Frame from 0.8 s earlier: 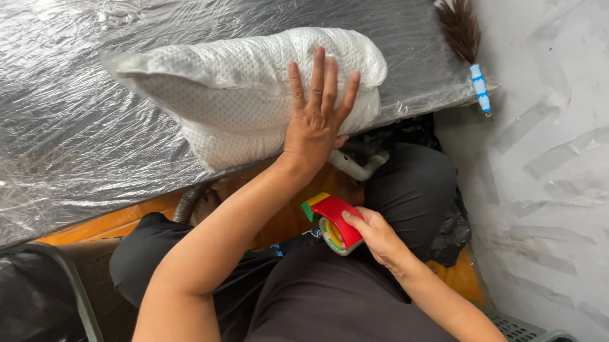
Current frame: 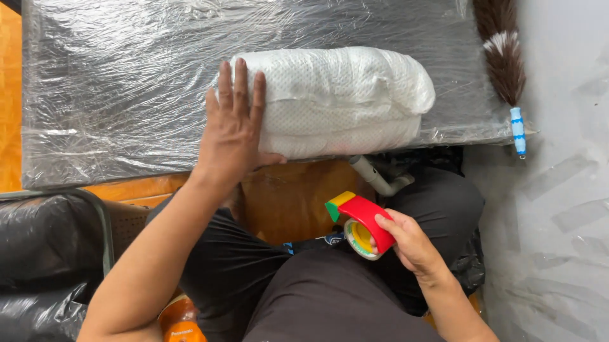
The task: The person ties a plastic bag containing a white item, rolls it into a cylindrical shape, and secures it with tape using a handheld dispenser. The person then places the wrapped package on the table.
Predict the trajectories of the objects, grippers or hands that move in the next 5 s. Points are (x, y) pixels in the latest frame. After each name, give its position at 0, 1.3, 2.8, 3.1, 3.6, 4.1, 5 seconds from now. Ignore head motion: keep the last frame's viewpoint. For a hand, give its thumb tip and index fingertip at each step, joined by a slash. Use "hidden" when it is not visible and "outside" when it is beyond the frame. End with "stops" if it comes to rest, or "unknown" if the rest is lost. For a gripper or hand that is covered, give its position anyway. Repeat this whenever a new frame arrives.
white roll wrapped in plastic: (319, 102) (335, 95) (346, 101) (352, 102) (352, 107) (353, 109) (361, 116)
red and yellow tape dispenser: (363, 225) (293, 115) (330, 213) (330, 209) stops
left hand: (283, 163)/(260, 74) (322, 160)/(283, 112) (325, 173)/(288, 119) (327, 164)/(292, 125) (323, 162)/(294, 130) (323, 163)/(295, 129) (318, 173)/(298, 137)
right hand: (377, 217)/(369, 222) (278, 106)/(291, 120) (324, 226)/(327, 227) (323, 220)/(324, 222) (322, 210)/(320, 214) (332, 198)/(328, 206) (326, 198)/(321, 206)

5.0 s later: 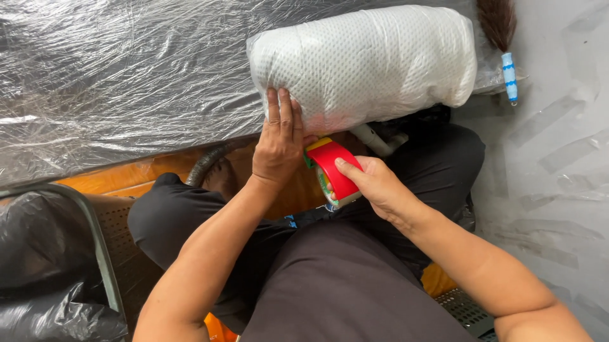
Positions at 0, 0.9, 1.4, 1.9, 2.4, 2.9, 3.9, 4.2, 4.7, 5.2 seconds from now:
white roll wrapped in plastic: (363, 68) (367, 73) (366, 68) (367, 72) (370, 65) (364, 53) (380, 42) (376, 37) (373, 26) (388, 26)
red and yellow tape dispenser: (333, 171) (329, 174) (336, 168) (330, 167) (320, 178) (508, 160) (475, 31) stops
left hand: (321, 136)/(295, 100) (323, 137)/(297, 102) (326, 132)/(298, 94) (320, 134)/(300, 102) (326, 122)/(300, 87) (319, 130)/(289, 63) (348, 120)/(305, 41) (354, 98)/(337, 10) (357, 69)/outside (363, 61)/outside
right hand: (331, 162)/(326, 173) (326, 164)/(325, 176) (337, 156)/(336, 168) (328, 151)/(326, 165) (324, 161)/(323, 172) (556, 168)/(526, 152) (496, 19)/outside (442, 18)/outside outside (562, 35)/(543, 29)

